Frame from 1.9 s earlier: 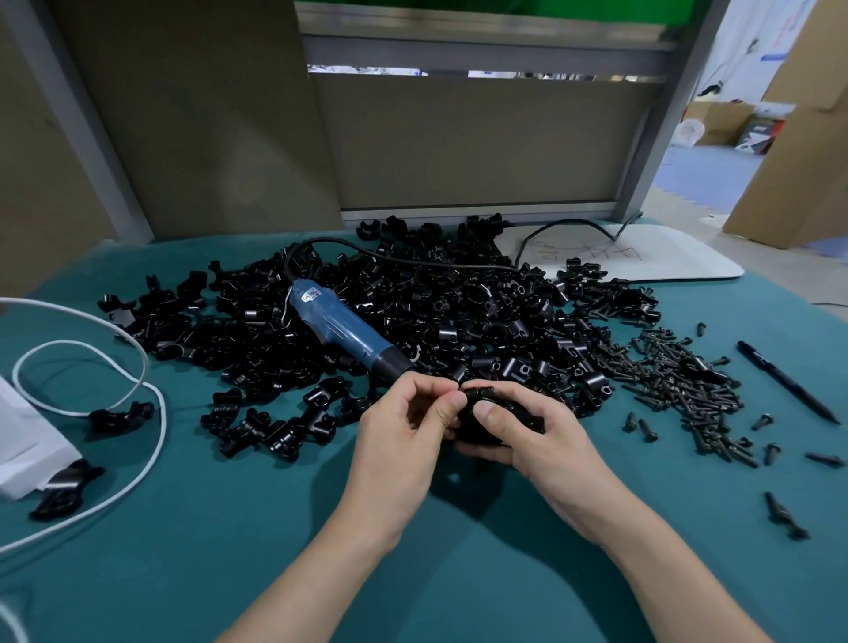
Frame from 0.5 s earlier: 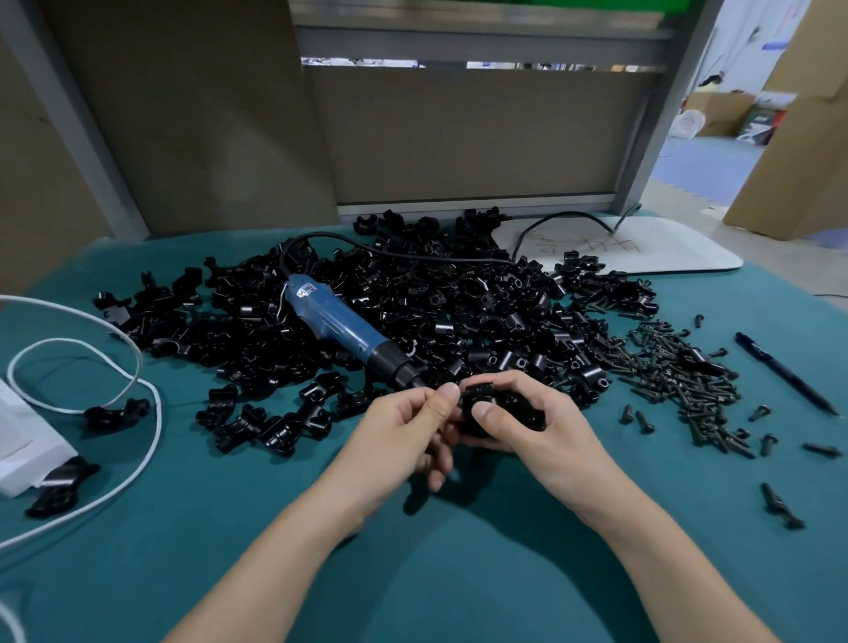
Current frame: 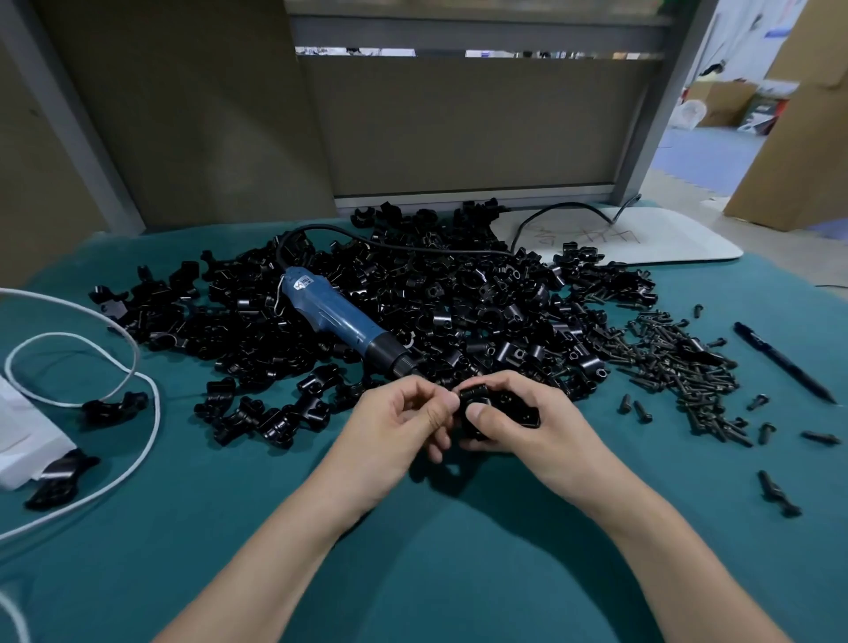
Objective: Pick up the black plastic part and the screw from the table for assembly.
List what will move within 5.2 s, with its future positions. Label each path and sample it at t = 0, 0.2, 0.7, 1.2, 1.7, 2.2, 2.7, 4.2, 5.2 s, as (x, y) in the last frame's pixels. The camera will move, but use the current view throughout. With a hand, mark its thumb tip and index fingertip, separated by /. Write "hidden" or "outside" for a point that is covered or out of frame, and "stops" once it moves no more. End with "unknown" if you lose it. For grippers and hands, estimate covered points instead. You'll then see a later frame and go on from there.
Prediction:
black plastic clamp assembly: (494, 411) (494, 408) (495, 400) (493, 402) (493, 403) (487, 405) (497, 386) stops
dark metal screw: hidden hidden hidden hidden hidden (461, 381) (467, 393) (471, 392) (473, 402)
left hand: (454, 396)/(455, 411) (453, 393)/(457, 398) (457, 395)/(462, 381) (451, 392)/(461, 395) (448, 379)/(450, 402) (444, 376)/(449, 386) (468, 398)/(469, 393) (472, 398)/(467, 395) (464, 409)/(470, 399)
right hand: (468, 407)/(455, 393) (469, 396)/(453, 387) (476, 390)/(458, 380) (470, 388)/(454, 381) (473, 397)/(455, 379) (479, 388)/(457, 375) (501, 365)/(473, 368) (502, 365)/(476, 360) (493, 364)/(460, 377)

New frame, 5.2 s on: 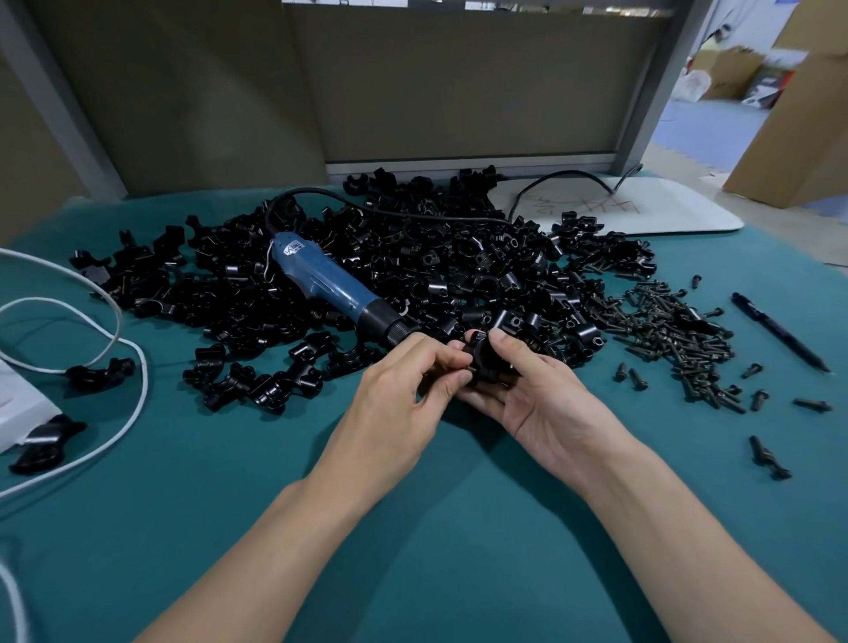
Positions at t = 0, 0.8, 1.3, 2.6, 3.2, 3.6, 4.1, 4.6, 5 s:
black plastic clamp assembly: (492, 357) (490, 358) (491, 355) (490, 357) (489, 363) (487, 358) (487, 367) (566, 329) (609, 353)
dark metal screw: hidden hidden hidden hidden hidden hidden hidden (462, 380) (484, 395)
left hand: (459, 375)/(466, 364) (461, 373)/(466, 365) (466, 361)/(465, 360) (465, 368)/(467, 357) (467, 380)/(465, 377) (468, 374)/(460, 381) (470, 388)/(456, 387) (457, 368)/(447, 353) (495, 410)/(482, 386)
right hand: (490, 329)/(456, 343) (490, 333)/(460, 340) (494, 329)/(464, 333) (491, 330)/(461, 334) (489, 337)/(460, 337) (490, 334)/(466, 324) (486, 344)/(458, 343) (585, 298)/(539, 302) (623, 330)/(584, 329)

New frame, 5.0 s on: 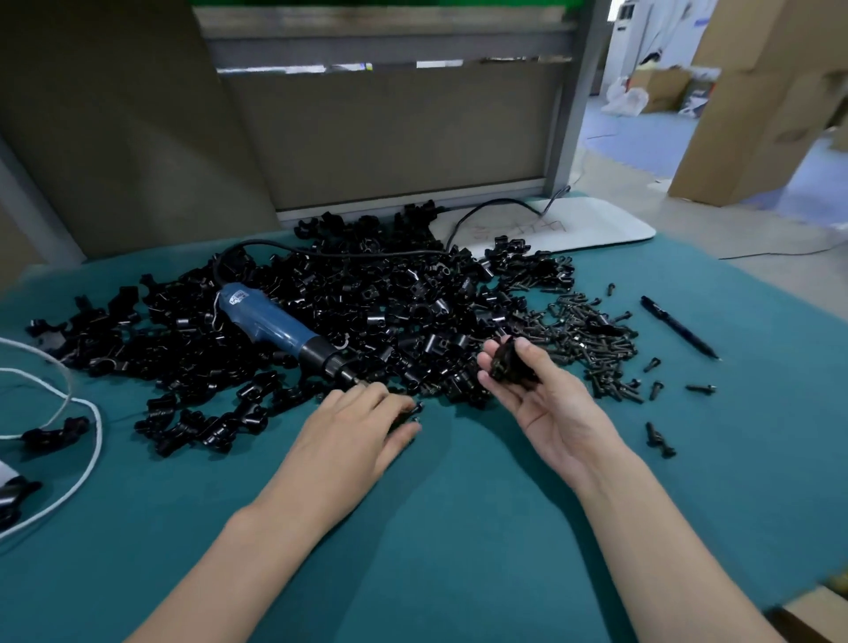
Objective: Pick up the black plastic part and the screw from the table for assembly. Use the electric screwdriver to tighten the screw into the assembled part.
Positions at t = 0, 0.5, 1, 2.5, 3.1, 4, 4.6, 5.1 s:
black plastic clamp assembly: (513, 363) (469, 388) (458, 394) (453, 405) (449, 408) (452, 409) (450, 411) (456, 392)
dark metal screw: (409, 412) (416, 372) (418, 379) (417, 396) (416, 397) (416, 396) (418, 388) (419, 380)
left hand: (418, 425)/(412, 405) (402, 377)/(408, 362) (405, 385)/(411, 372) (424, 401)/(419, 392) (419, 401)/(417, 402) (416, 403)/(418, 412) (414, 402)/(415, 416) (334, 342)/(322, 343)
right hand: (518, 343)/(494, 345) (445, 371)/(434, 358) (432, 388)/(421, 368) (424, 408)/(414, 383) (420, 413)/(411, 389) (423, 411)/(413, 385) (422, 415)/(411, 390) (438, 389)/(426, 371)

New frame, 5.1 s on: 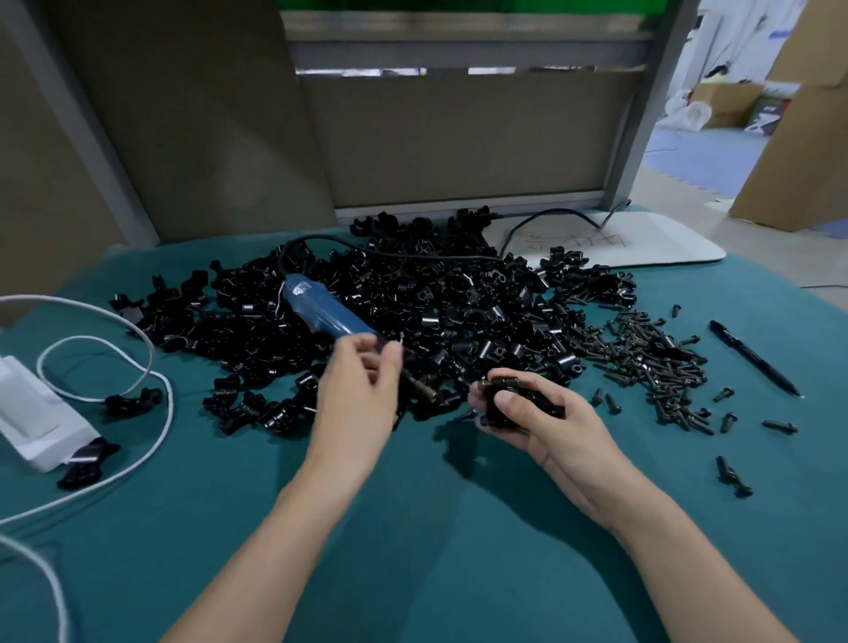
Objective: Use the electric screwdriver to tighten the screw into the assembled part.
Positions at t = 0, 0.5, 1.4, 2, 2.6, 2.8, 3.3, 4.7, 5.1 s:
black plastic clamp assembly: (517, 402) (535, 389) (543, 374) (550, 373) (551, 374) (551, 374) (550, 376) (539, 380) (556, 364)
blue electric screwdriver: (338, 322) (338, 314) (372, 301) (382, 310) (385, 311) (386, 311) (384, 313) (387, 322) (367, 307)
dark metal screw: (480, 386) (501, 368) (519, 350) (526, 349) hidden hidden hidden hidden hidden
left hand: (396, 339)/(382, 339) (361, 295)/(349, 310) (400, 271)/(392, 285) (409, 284)/(404, 298) (412, 286)/(408, 300) (413, 286)/(408, 299) (416, 288)/(408, 301) (403, 295)/(398, 302) (387, 276)/(376, 282)
right hand: (499, 397)/(485, 377) (521, 380)/(503, 360) (528, 365)/(515, 347) (535, 359)/(525, 344) (533, 360)/(524, 345) (533, 359)/(526, 344) (533, 361)/(525, 347) (506, 383)/(509, 349) (563, 352)/(544, 342)

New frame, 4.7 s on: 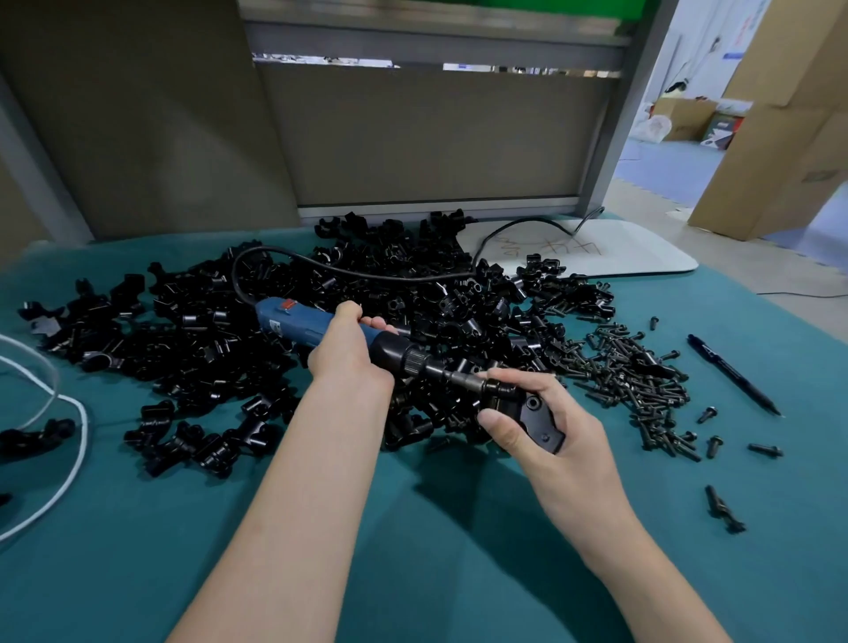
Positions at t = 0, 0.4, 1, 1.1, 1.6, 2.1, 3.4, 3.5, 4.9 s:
black plastic clamp assembly: (522, 412) (539, 391) (550, 397) (551, 398) (563, 398) (556, 402) (548, 412) (547, 412) (553, 400)
blue electric screwdriver: (351, 339) (326, 323) (352, 294) (351, 292) (359, 310) (358, 307) (369, 298) (369, 296) (365, 323)
left hand: (370, 308)/(364, 316) (350, 287)/(339, 294) (393, 282)/(368, 285) (393, 282)/(367, 284) (394, 297)/(369, 299) (396, 294)/(373, 294) (414, 288)/(390, 285) (414, 288)/(390, 284) (393, 306)/(367, 315)
right hand: (485, 416)/(489, 376) (548, 378)/(526, 364) (544, 383)/(532, 369) (543, 382)/(535, 363) (556, 381)/(542, 367) (549, 385)/(536, 381) (541, 386)/(527, 396) (542, 385)/(528, 395) (531, 376)/(528, 367)

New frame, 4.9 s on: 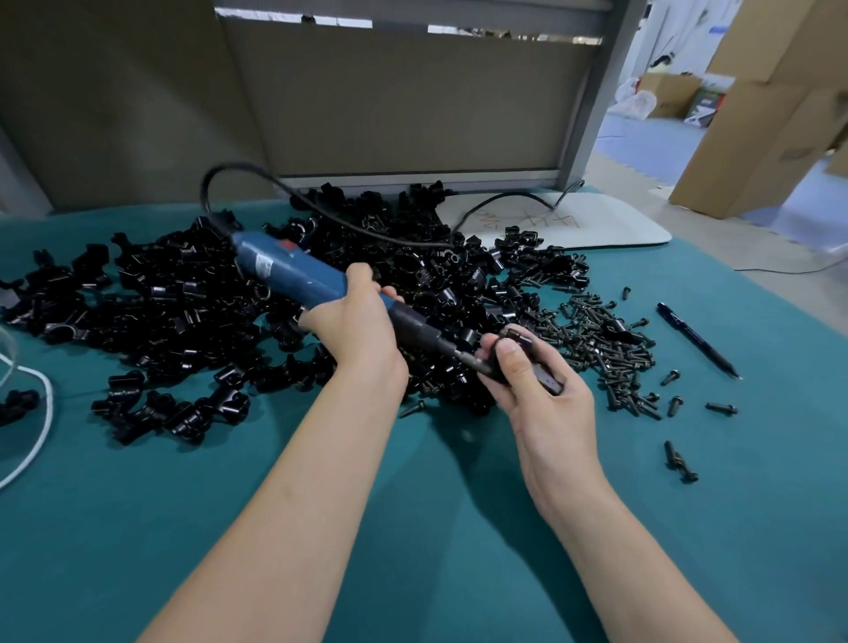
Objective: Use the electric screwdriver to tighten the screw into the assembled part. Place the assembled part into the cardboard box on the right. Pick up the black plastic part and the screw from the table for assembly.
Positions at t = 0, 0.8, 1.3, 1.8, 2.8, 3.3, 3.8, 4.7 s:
black plastic clamp assembly: (522, 362) (512, 409) outside hidden hidden hidden hidden hidden
blue electric screwdriver: (339, 292) (306, 319) stops
black plastic clamp piece: hidden hidden hidden hidden (373, 382) (352, 365) (341, 350) (334, 351)
left hand: (366, 274)/(341, 284) (475, 358)/(477, 345) outside (842, 556)/(816, 476) (393, 376)/(386, 358) (372, 360)/(365, 347) (360, 348)/(356, 343) (355, 343)/(348, 346)
right hand: (501, 339)/(498, 331) (534, 362)/(507, 360) outside outside (465, 343)/(463, 334) (474, 337)/(468, 329) (492, 310)/(483, 295) (473, 292)/(465, 280)

